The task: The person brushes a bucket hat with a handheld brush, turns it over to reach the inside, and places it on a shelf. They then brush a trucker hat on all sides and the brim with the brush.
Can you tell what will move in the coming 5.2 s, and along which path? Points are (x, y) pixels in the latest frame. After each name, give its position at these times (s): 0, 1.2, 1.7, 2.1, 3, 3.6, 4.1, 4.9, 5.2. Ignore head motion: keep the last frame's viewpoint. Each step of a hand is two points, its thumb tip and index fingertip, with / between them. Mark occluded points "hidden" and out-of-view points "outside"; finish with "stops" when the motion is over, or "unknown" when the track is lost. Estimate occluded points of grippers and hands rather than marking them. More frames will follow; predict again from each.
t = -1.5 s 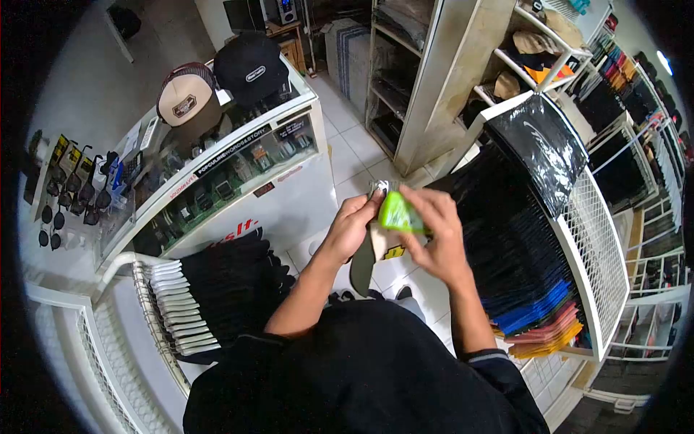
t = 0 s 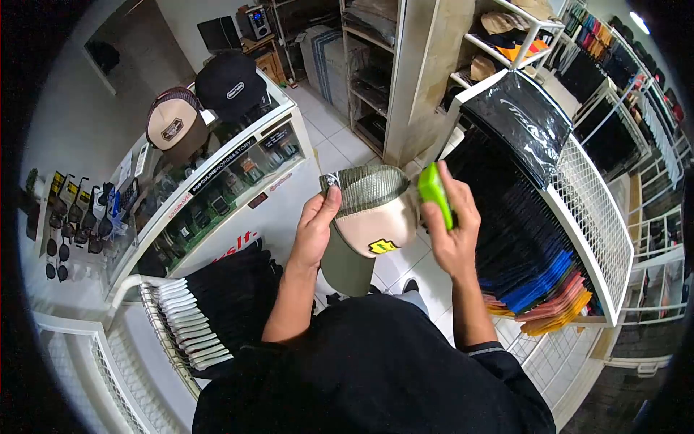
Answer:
olive and cream trucker cap: (367, 222) (349, 228) (336, 208) (364, 208) (362, 200) (364, 220) (365, 248) (376, 249) (377, 248)
lime green hand brush: (435, 195) (407, 199) (413, 228) (432, 225) (369, 246) (405, 196) (384, 225) (407, 198) (417, 200)
left hand: (334, 187)/(360, 189) (316, 195)/(342, 195) (280, 194)/(305, 181) (321, 221)/(326, 203) (335, 212)/(356, 205) (345, 220)/(367, 225) (346, 228)/(367, 229) (359, 245)/(369, 246) (364, 246)/(374, 242)
right hand: (422, 205)/(437, 165) (398, 208)/(406, 174) (425, 217)/(408, 198) (444, 210)/(422, 207) (363, 263)/(360, 234) (390, 212)/(403, 172) (372, 248)/(371, 202) (395, 206)/(402, 173) (409, 209)/(417, 180)

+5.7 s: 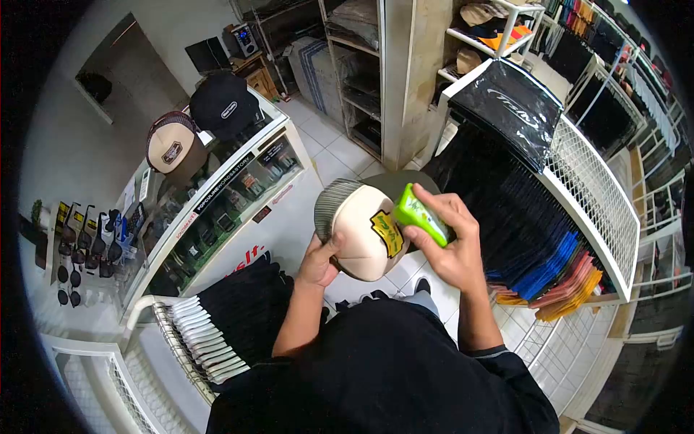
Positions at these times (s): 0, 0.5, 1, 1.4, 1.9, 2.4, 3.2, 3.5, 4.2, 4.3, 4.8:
olive and cream trucker cap: (367, 226) (361, 236) (354, 237) (356, 237) (366, 236) (371, 237) (369, 239) (360, 229) (352, 225) (350, 226) (342, 204)
lime green hand brush: (421, 216) (391, 198) (387, 215) (383, 228) (395, 204) (392, 192) (394, 203) (390, 202) (398, 202) (380, 206) (347, 264)
left hand: (338, 233)/(349, 213) (364, 265)/(359, 227) (358, 268)/(357, 238) (362, 260)/(361, 238) (373, 265)/(372, 239) (378, 265)/(376, 244) (377, 263)/(375, 246) (368, 254)/(365, 237) (352, 250)/(353, 231) (357, 248)/(357, 231) (324, 213)/(339, 211)
right hand: (408, 232)/(416, 190) (379, 214)/(387, 172) (374, 236)/(377, 192) (374, 253)/(371, 212) (384, 223)/(389, 182) (382, 209)/(384, 172) (384, 218)/(386, 184) (382, 215)/(391, 181) (388, 214)/(400, 179) (372, 222)/(380, 185) (353, 276)/(336, 255)

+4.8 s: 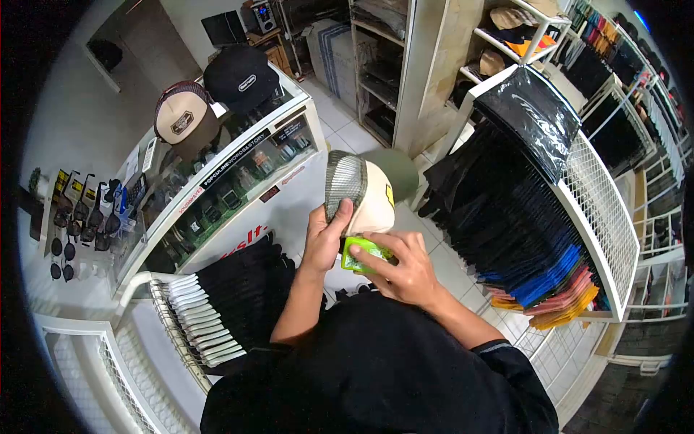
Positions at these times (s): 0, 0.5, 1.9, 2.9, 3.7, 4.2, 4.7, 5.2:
olive and cream trucker cap: (367, 193) (364, 198) (369, 217) (374, 193) (398, 189) (391, 192) (419, 179) (399, 195)
lime green hand brush: (367, 256) (391, 221) (395, 181) (442, 178) (470, 199) (415, 161) (389, 181) (414, 154)
left hand: (347, 201)/(362, 200) (351, 199)/(364, 197) (358, 213)/(371, 211) (382, 236)/(408, 221) (364, 201)/(369, 177) (384, 208)/(384, 194) (383, 212)/(381, 188) (384, 206)/(378, 182)
right hand: (370, 268)/(358, 246) (384, 238)/(395, 202) (383, 194)/(393, 159) (414, 188)/(424, 173) (439, 209)/(472, 166) (409, 173)/(438, 135) (379, 193)/(404, 153) (401, 163)/(424, 133)

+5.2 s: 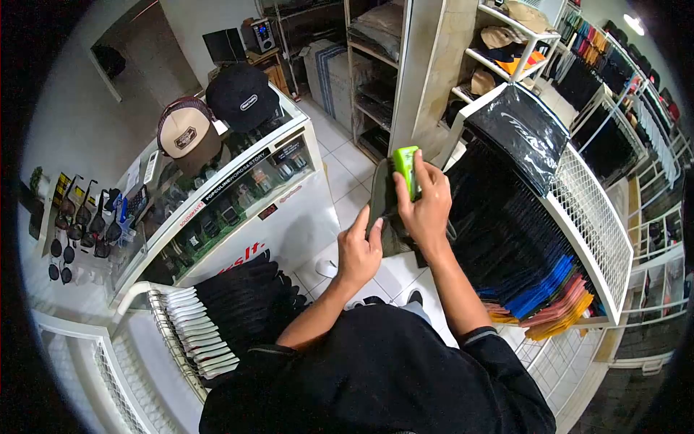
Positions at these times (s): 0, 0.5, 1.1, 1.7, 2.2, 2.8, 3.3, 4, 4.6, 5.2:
olive and cream trucker cap: (393, 212) (402, 188) (407, 195) (406, 199) (418, 202) (402, 219) (402, 225) (394, 227) (387, 227) (379, 228)
lime green hand brush: (407, 173) (378, 192) (392, 175) (419, 174) (445, 196) (436, 189) (433, 187) (426, 189) (420, 184) (401, 200)
left hand: (379, 222)/(373, 199) (373, 218)/(365, 194) (378, 220)/(370, 195) (387, 222)/(381, 201) (400, 217)/(397, 203) (385, 208)/(388, 216) (387, 215)/(384, 234) (378, 217)/(379, 229) (368, 217)/(367, 233) (364, 215)/(365, 225)
right hand: (394, 181)/(416, 153) (368, 204)/(389, 169) (384, 183)/(405, 152) (406, 179)/(431, 150) (432, 206)/(454, 176) (424, 204)/(440, 173) (425, 202)/(438, 172) (416, 203)/(429, 173) (409, 197)/(423, 169) (397, 215)/(405, 186)

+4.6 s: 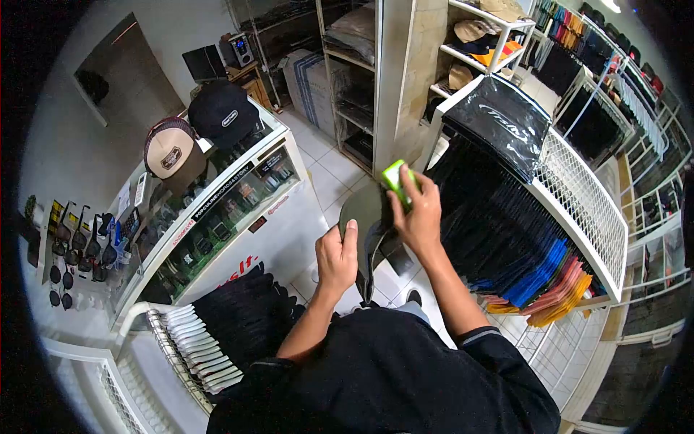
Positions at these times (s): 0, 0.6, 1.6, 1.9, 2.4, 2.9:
olive and cream trucker cap: (371, 228) (363, 229) (359, 232) (357, 214) (380, 211) (385, 241)
lime green hand brush: (400, 182) (382, 200) (381, 213) (478, 189) (435, 188) (393, 191)
left hand: (351, 219)/(352, 236) (347, 218)/(349, 228) (337, 217)/(338, 230) (310, 213)/(321, 210) (346, 224)/(353, 219) (352, 224)/(350, 218)
right hand: (390, 197)/(402, 167) (380, 216)/(384, 186) (376, 228)/(380, 196) (482, 185)/(489, 165) (415, 202)/(430, 166) (392, 215)/(381, 164)

